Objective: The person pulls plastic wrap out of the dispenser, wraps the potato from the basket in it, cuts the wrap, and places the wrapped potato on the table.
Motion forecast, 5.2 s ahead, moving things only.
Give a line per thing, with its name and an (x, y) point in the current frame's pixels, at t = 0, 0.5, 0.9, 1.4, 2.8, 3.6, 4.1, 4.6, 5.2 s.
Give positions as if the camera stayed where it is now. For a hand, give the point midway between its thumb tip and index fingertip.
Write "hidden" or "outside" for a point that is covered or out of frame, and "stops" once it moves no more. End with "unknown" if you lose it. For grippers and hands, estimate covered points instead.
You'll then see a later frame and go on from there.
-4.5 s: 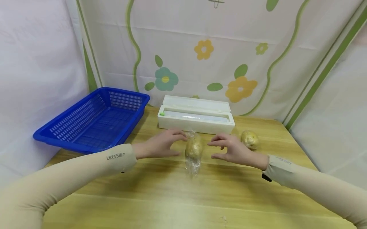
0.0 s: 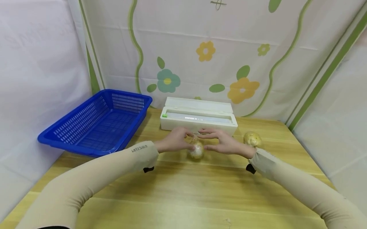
left hand: (195, 143) (194, 142) (195, 140) (192, 155) (204, 161) (200, 148) (200, 147) stops
right hand: (201, 143) (199, 140) (202, 142) (213, 155) (206, 156) (203, 147) stops

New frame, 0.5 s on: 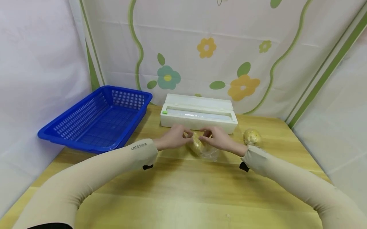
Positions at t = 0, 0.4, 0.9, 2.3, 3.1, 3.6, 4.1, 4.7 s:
left hand: (194, 139) (196, 136) (192, 152) (204, 158) (200, 145) (200, 143) stops
right hand: (199, 137) (202, 139) (213, 151) (206, 152) (203, 144) stops

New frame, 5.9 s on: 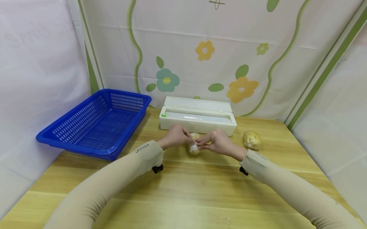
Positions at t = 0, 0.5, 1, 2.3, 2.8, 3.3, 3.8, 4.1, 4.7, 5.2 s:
yellow potato in clear plastic wrap: (195, 144) (194, 144) (195, 144) (195, 143) (196, 145) (195, 154) stops
left hand: (193, 144) (194, 142) (194, 142) (192, 144) (194, 137) (193, 146) (191, 146) (194, 146) (195, 151) (194, 150)

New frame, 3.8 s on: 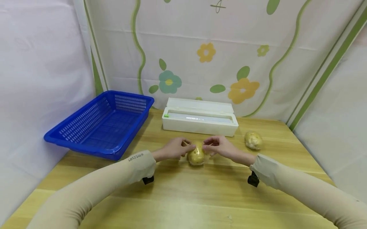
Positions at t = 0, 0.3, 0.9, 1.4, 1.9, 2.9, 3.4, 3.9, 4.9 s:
yellow potato in clear plastic wrap: (197, 155) (199, 153) (197, 153) (198, 153) (198, 152) (200, 151) (213, 150) (236, 147) (236, 146)
right hand: (203, 146) (202, 151) (200, 151) (200, 151) (203, 150) (201, 153) (214, 152) (238, 148) (238, 147)

